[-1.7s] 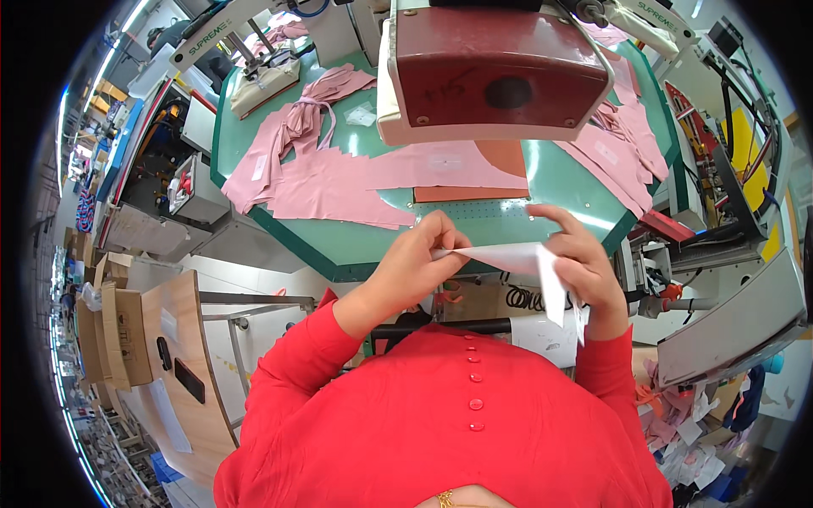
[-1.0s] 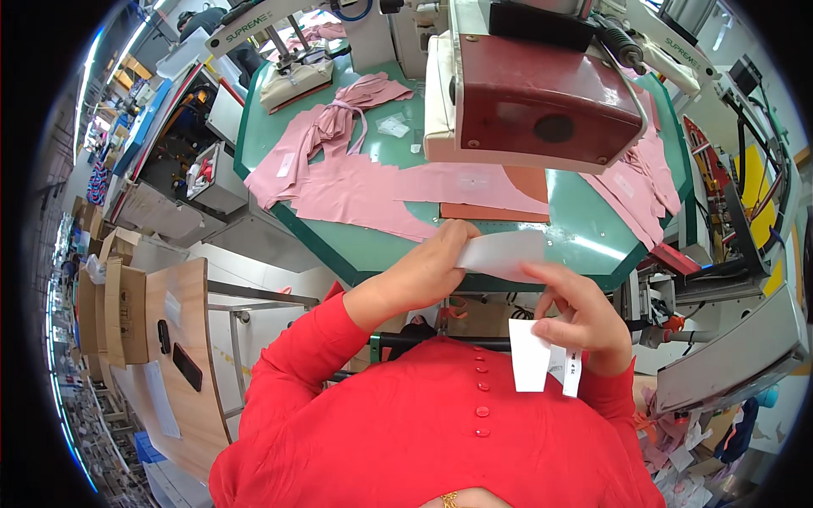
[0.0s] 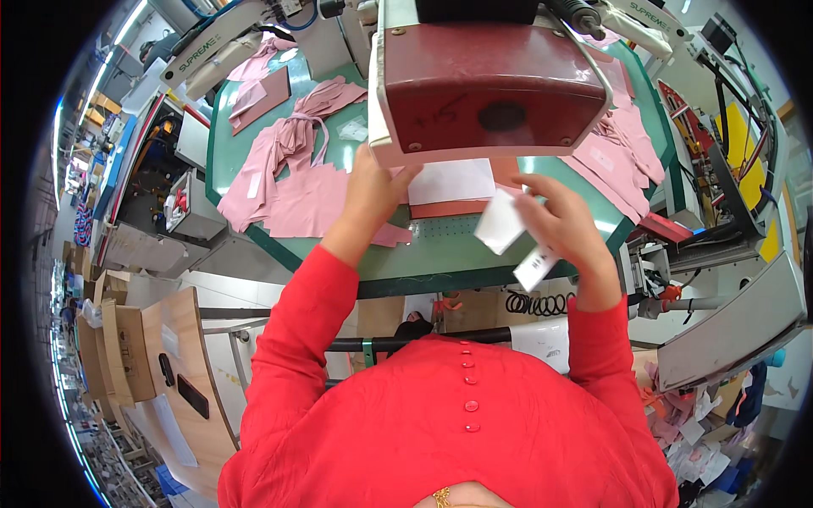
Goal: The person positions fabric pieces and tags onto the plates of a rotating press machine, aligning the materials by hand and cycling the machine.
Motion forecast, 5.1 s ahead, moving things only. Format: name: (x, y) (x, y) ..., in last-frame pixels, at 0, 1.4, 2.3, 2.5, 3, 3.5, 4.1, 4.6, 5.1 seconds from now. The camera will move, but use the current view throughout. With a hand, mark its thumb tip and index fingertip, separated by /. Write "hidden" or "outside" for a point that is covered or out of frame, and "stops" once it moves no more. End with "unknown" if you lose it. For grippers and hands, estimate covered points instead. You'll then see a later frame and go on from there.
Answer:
white notched template card: (511, 229) hidden (556, 224) (517, 224) (498, 228) (524, 226) (636, 205) (611, 207) (613, 212)
pink fabric piece: hidden (589, 120) (470, 162) (438, 169) (414, 177) (421, 173) (562, 148) (564, 155) (564, 156)
left hand: (418, 174)/(409, 161) (320, 346)/(302, 333) (408, 182)/(405, 175) (387, 177)/(377, 172) (376, 165)/(370, 160) (395, 140)/(398, 135) (576, 124)/(574, 109) (564, 135)/(558, 128) (569, 132)/(563, 125)
right hand: (529, 204)/(522, 184) (619, 300)/(629, 296) (561, 195)/(567, 180) (523, 198)/(529, 188) (506, 197)/(509, 190) (542, 194)/(542, 191) (653, 200)/(651, 194) (628, 196)/(632, 187) (630, 202)/(629, 195)

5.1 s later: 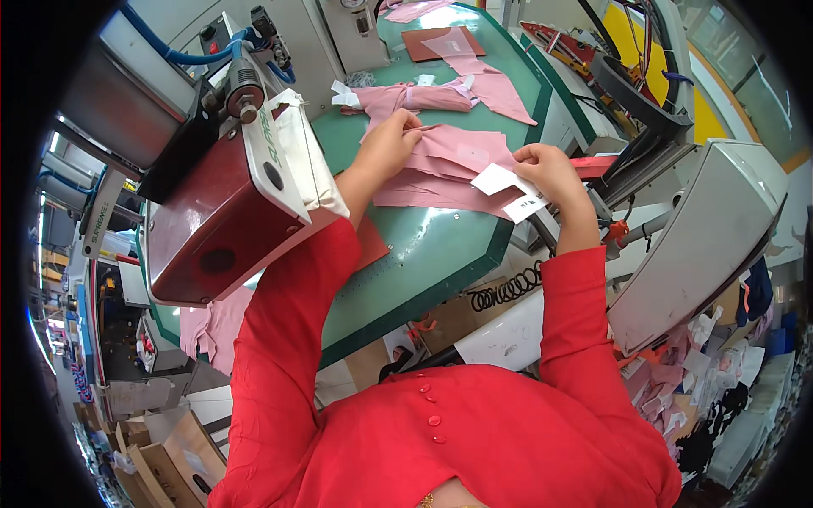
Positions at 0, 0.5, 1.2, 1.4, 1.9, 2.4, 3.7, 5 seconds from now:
white notched template card: (506, 188) (493, 252) (493, 252) (506, 235) (498, 314) (322, 342) (400, 268) (407, 262)
stack of pink fabric pieces: (442, 175) (443, 181) (461, 171) (463, 169) (450, 174) stops
pink fabric piece: hidden hidden hidden (246, 311) (251, 305) (242, 333) (301, 268) (295, 270)
left hand: (420, 134)/(413, 130) (427, 196)/(425, 162) (436, 187)/(437, 163) (446, 193)/(442, 173) (229, 328)/(221, 329) (235, 333)/(234, 335) (282, 261)/(275, 250) (292, 265)/(285, 246)
right hand: (518, 169)/(517, 161) (499, 217)/(491, 204) (498, 231)/(495, 207) (515, 207)/(511, 189) (475, 272)/(471, 267) (288, 330)/(261, 294) (382, 243)/(387, 233) (401, 246)/(412, 230)

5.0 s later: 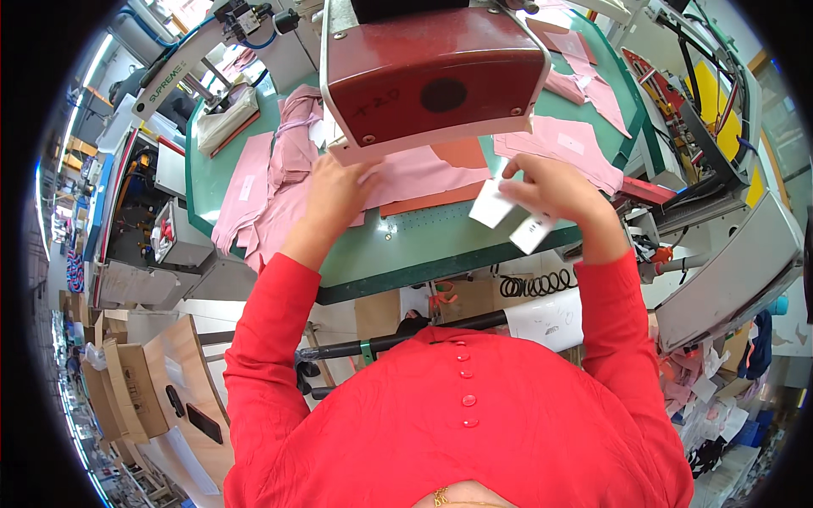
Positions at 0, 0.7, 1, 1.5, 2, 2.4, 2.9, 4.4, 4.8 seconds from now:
white notched template card: (506, 211) (541, 249) (542, 228) (459, 159) (437, 163) (443, 172) (436, 170) (428, 163) (430, 171)
pink fabric piece: (406, 177) (390, 178) (367, 188) stops
left hand: (383, 179)/(379, 160) (486, 191)/(481, 181) (478, 192)/(481, 181) (417, 182)/(403, 146) (422, 196)/(420, 175) (416, 198)/(414, 182) (417, 199)/(416, 182) (448, 216)/(435, 184) (342, 144)/(335, 134)
right hand: (509, 193)/(517, 184) (548, 231)/(547, 229) (557, 225)/(554, 211) (479, 137)/(474, 127) (453, 154)/(444, 142) (479, 221)/(481, 190) (478, 218)/(481, 187) (458, 182)/(458, 178) (457, 185)/(458, 181)

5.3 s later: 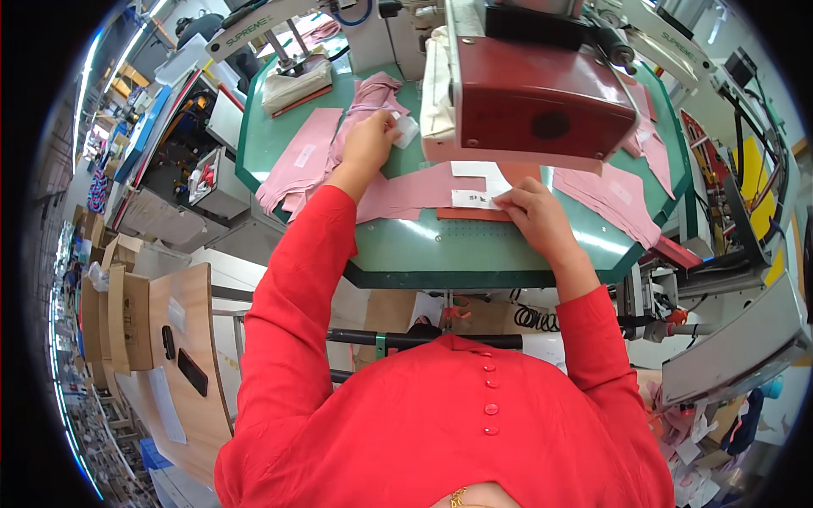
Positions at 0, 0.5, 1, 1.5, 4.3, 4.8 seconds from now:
small translucent label: (405, 130) (463, 167) (475, 183) stops
left hand: (397, 132)/(391, 125) (449, 160)/(449, 153) (462, 180)/(461, 173) (465, 182)/(464, 177) (455, 182)/(461, 157) (455, 182)/(462, 157)
right hand: (508, 206)/(502, 202) (505, 206)/(484, 199) (502, 208)/(483, 202) (505, 208)/(483, 198) (507, 209)/(489, 191) (505, 209)/(487, 191)

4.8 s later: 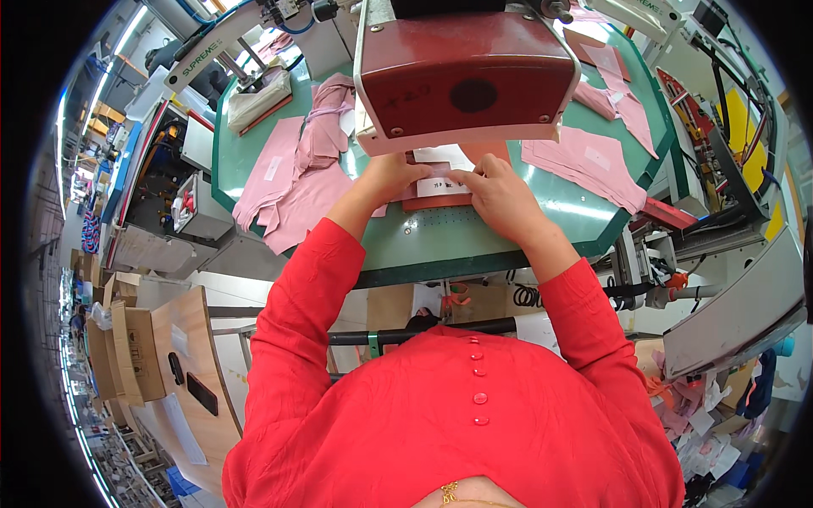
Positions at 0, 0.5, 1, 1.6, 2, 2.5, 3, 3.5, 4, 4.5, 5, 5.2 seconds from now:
white notched template card: (453, 168) (451, 176) (480, 193) (603, 283) (637, 287) (628, 291) (652, 200) (591, 145) (491, 179) (602, 143) (650, 183) (686, 152)
pink fabric piece: (607, 65) (607, 65) (607, 65) (607, 65) (607, 65) (607, 65) (607, 65) (607, 65) (430, 168) (531, 137) (592, 142) (613, 104)
left hand: (424, 171)/(427, 146) (434, 162)/(430, 149) (454, 190)/(455, 171) (424, 233)/(426, 218) (338, 330)/(329, 320) (322, 334)/(311, 321) (420, 327)/(425, 310) (466, 181)/(464, 172) (388, 161)/(383, 158) (454, 121)/(457, 100) (564, 108)/(566, 103) (576, 76)/(578, 72)
right hand: (476, 191)/(454, 176) (477, 187)/(456, 165) (493, 204)/(510, 153) (601, 279)/(611, 260) (637, 289)/(650, 283) (628, 291)/(637, 289) (645, 188)/(655, 191) (596, 143)/(593, 133) (507, 172)/(509, 167) (597, 142)/(593, 132) (643, 177)/(648, 175) (670, 146)/(674, 147)

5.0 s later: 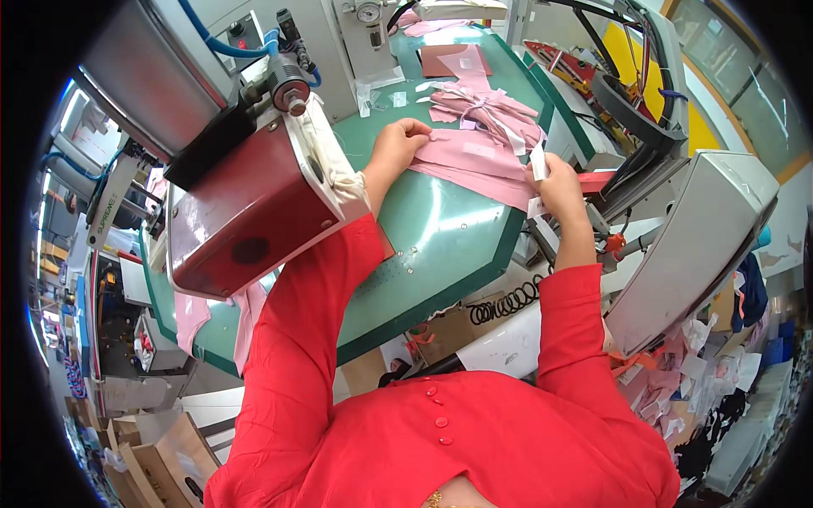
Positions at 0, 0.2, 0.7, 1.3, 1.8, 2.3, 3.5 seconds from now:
white notched template card: (539, 168) (562, 120) (530, 173) (503, 226) (368, 277) (294, 300) (387, 218)
pink fabric piece: (470, 152) (475, 107) (470, 155) (460, 169) stops
pink fabric piece: (248, 317) (248, 317) (248, 317) (248, 317) (254, 329) (241, 337) (309, 266)
left hand: (425, 136)/(426, 130) (422, 101)/(423, 95) (424, 141)/(425, 135) (258, 319)/(249, 316) (237, 325)/(236, 323) (231, 330)/(230, 317) (284, 267)/(271, 263)
right hand: (528, 166)/(534, 161) (542, 123)/(548, 121) (525, 174)/(533, 173) (489, 225)/(496, 219) (378, 267)/(364, 259) (297, 283)/(292, 281) (393, 226)/(393, 211)

